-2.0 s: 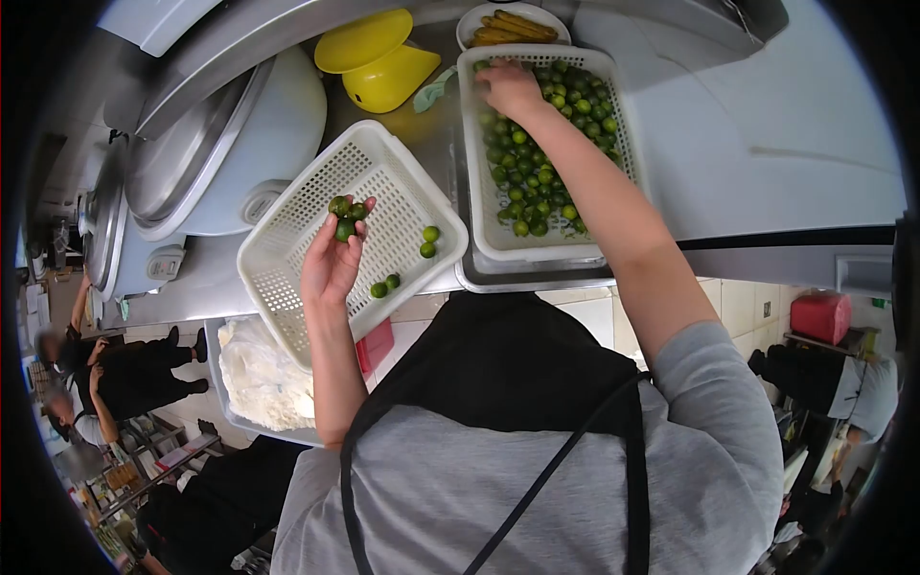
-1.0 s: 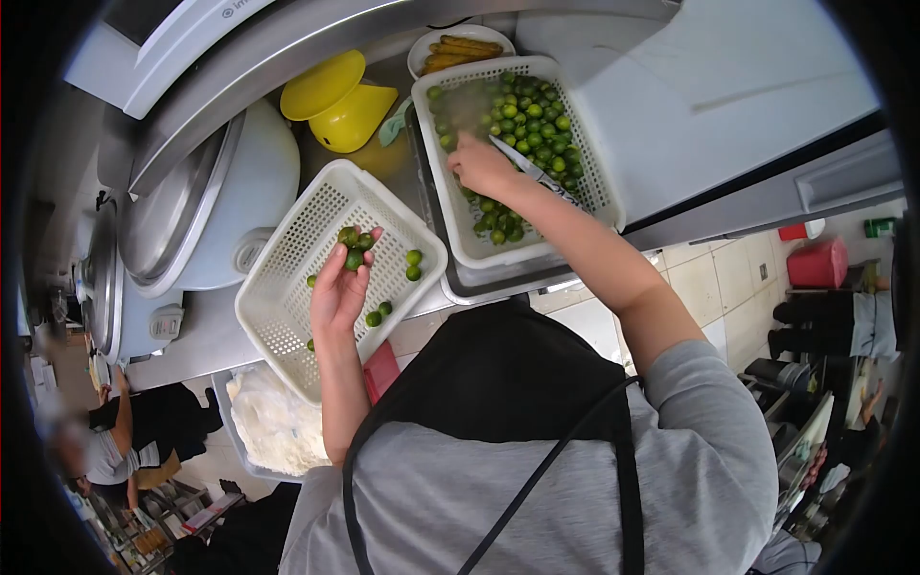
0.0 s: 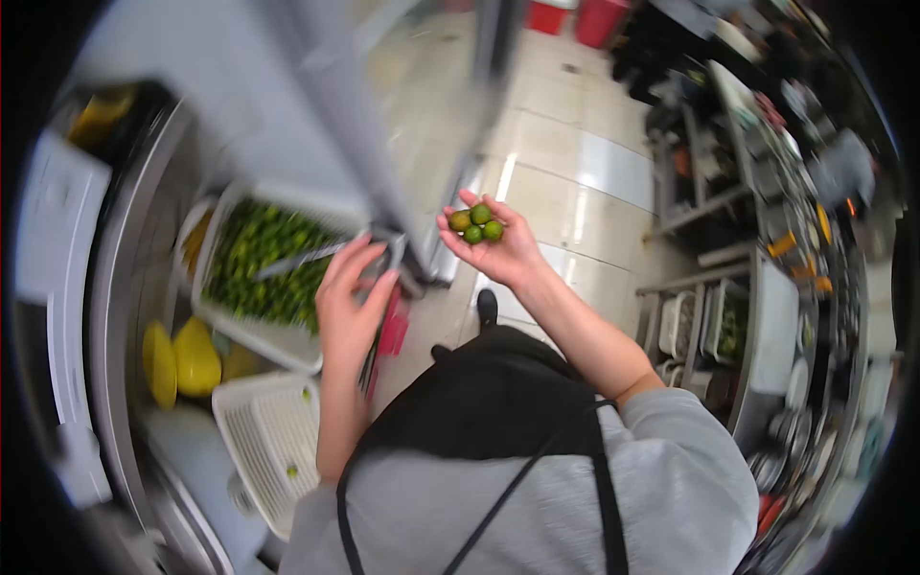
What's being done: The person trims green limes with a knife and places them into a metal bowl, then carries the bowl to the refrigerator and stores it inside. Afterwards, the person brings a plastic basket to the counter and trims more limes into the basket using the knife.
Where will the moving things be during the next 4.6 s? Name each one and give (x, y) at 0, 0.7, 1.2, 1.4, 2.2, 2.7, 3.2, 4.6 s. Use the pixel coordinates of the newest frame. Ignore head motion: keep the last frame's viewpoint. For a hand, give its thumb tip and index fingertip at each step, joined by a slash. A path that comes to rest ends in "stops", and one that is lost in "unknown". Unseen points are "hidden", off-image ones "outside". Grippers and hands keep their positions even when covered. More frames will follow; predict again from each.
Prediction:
steel knife: (302, 260) hidden hidden hidden (293, 259) (274, 245) (272, 314) (300, 277)
handful of green limes: (476, 223) (787, 222) hidden hidden hidden hidden hidden hidden
left hand: (390, 276)/(382, 250) (559, 245)/(550, 231) (593, 230)/(581, 217) (586, 226)/(575, 212) (309, 388)/(298, 380) (289, 310)/(287, 306) (249, 334)/(242, 327) (251, 396)/(247, 390)
right hand: (489, 199)/(466, 194) (794, 229)/(788, 222) (708, 184)/(704, 182) (647, 179)/(637, 181) (314, 255)/(302, 246) (296, 265)/(282, 250) (288, 310)/(275, 306) (321, 276)/(306, 272)

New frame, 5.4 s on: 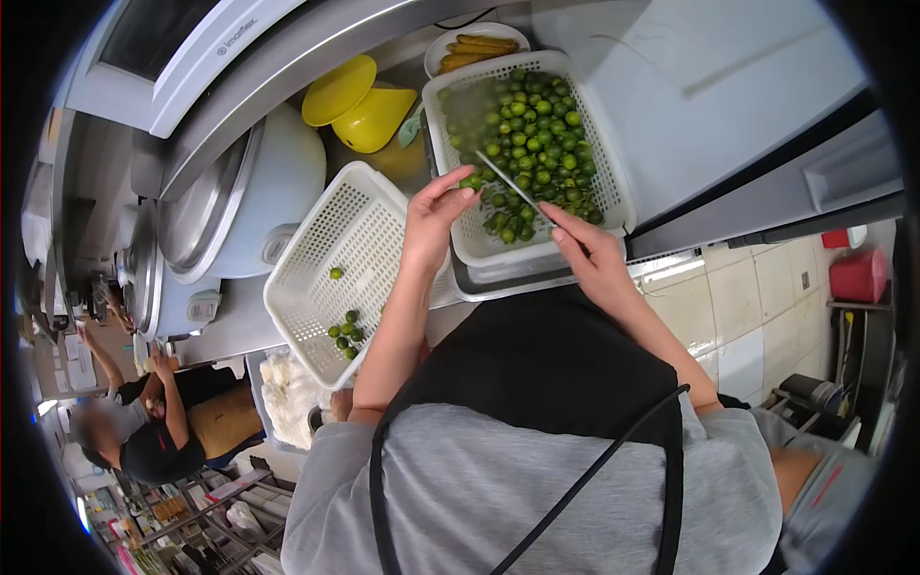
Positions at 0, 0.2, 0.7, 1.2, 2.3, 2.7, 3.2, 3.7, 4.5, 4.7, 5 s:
steel knife: (525, 197) (498, 212) (502, 191) (493, 199) (544, 189) (509, 213) (520, 198) (496, 196) (549, 188) (533, 189) (542, 188)
green lime: (471, 181) (455, 187) (479, 192) (482, 196) (306, 292) stops
dark green lime: hidden hidden hidden hidden (484, 180) (470, 189) (524, 229) (491, 200) hidden hidden hidden
left hand: (471, 193)/(471, 175) (454, 191)/(451, 176) (488, 206)/(481, 187) (476, 200)/(473, 187) (479, 189)/(482, 167) (468, 191)/(465, 180) (509, 231)/(507, 212) (485, 199)/(484, 188) (478, 173)/(479, 169) (486, 180)/(486, 175) (492, 193)/(492, 172)
right hand: (558, 232)/(549, 206) (536, 243)/(525, 217) (535, 225)/(524, 199) (529, 230)/(519, 206) (572, 226)/(563, 203) (543, 247)/(531, 222) (541, 229)/(533, 204) (531, 233)/(521, 207) (573, 225)/(566, 199) (559, 224)/(552, 200) (566, 226)/(560, 201)

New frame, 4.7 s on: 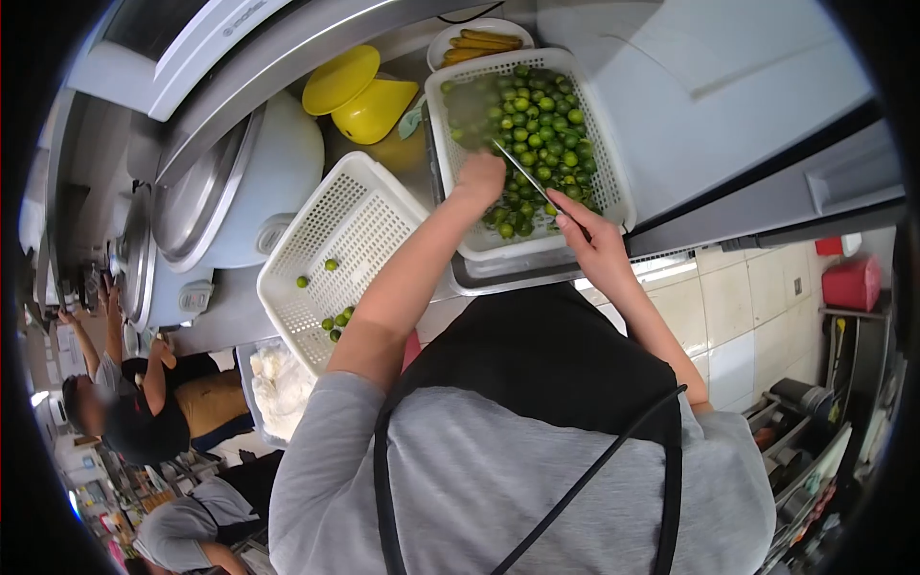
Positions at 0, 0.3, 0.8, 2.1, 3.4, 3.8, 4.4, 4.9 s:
steel knife: (536, 184) (546, 184) (528, 186) (550, 192) (527, 167) (512, 192) (542, 197) (559, 181)
pair of green limes: hidden (484, 173) (473, 175) hidden (506, 191) (479, 185) (388, 237) hidden
left hand: (486, 174)/(487, 169) (493, 187)/(495, 167) (460, 179)/(466, 166) (484, 161)/(485, 161) (512, 198)/(510, 178) (492, 185)/(485, 167) (397, 207)/(393, 196) (500, 186)/(499, 180)
right hand: (561, 220)/(555, 196) (569, 221)/(563, 196) (550, 232)/(542, 207) (573, 230)/(568, 207) (552, 209)/(546, 181) (545, 232)/(536, 206) (568, 228)/(559, 206) (571, 210)/(565, 188)

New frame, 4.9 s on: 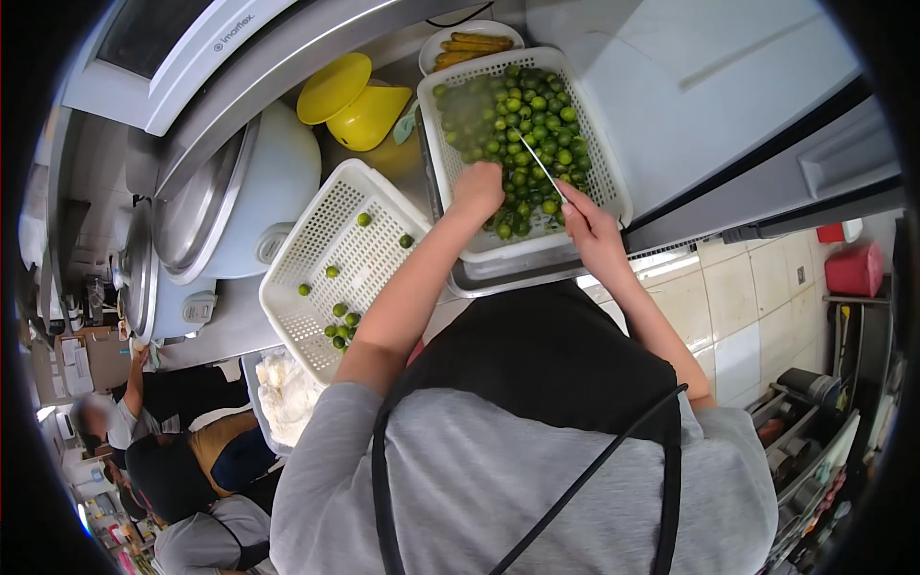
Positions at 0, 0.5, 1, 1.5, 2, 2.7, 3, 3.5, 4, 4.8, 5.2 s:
steel knife: (552, 180) (515, 188) (513, 194) (526, 194) (557, 187) (523, 208) (536, 185) (519, 197) (529, 161) (507, 188) (530, 206)
green lime: hidden (490, 181) (477, 165) (482, 164) hidden hidden hidden hidden hidden hidden hidden
pair of green limes: hidden hidden hidden hidden (508, 183) (474, 179) (468, 178) (466, 178) (502, 196) (482, 187) (369, 199)
left hand: (496, 187)/(494, 181) (488, 187)/(485, 171) (485, 176)/(478, 160) (471, 162)/(481, 154) (515, 198)/(507, 184) (490, 187)/(484, 166) (484, 187)/(478, 164) (484, 181)/(478, 163) (523, 210)/(519, 184) (494, 186)/(490, 173) (388, 194)/(382, 185)
right hand: (565, 208)/(558, 186) (544, 219)/(535, 197) (545, 229)/(536, 203) (558, 226)/(550, 202) (583, 226)/(578, 200) (556, 239)/(546, 215) (566, 231)/(559, 210) (553, 236)/(546, 211) (559, 209)/(553, 183) (543, 229)/(537, 199) (555, 241)/(549, 200)

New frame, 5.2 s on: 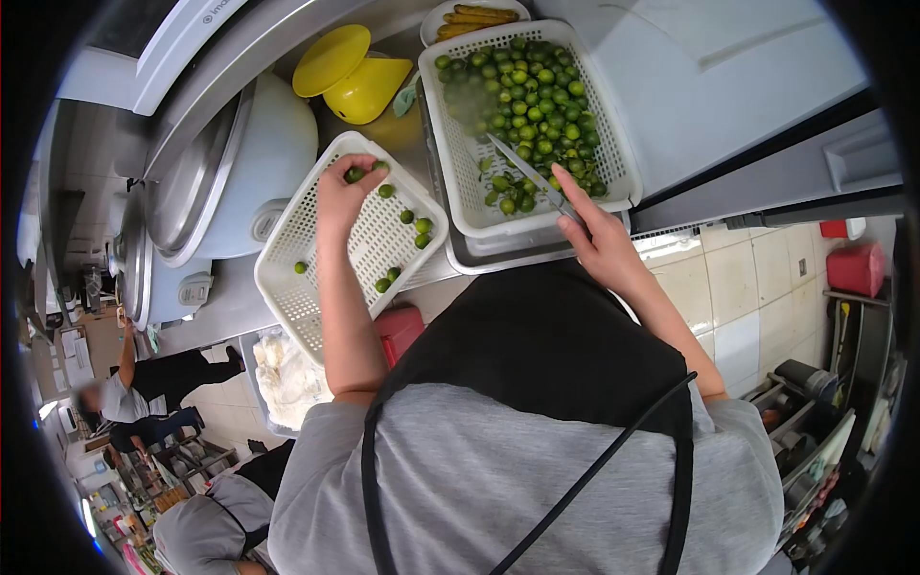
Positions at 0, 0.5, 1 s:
steel knife: (539, 180) (535, 147) (527, 165)
pair of green limes: (367, 171) (339, 249) hidden
left hand: (387, 166)/(380, 157) (498, 182)/(497, 176) (486, 146)/(478, 125)
right hand: (565, 217)/(558, 174) (564, 191)/(557, 160) (560, 204)/(549, 181)

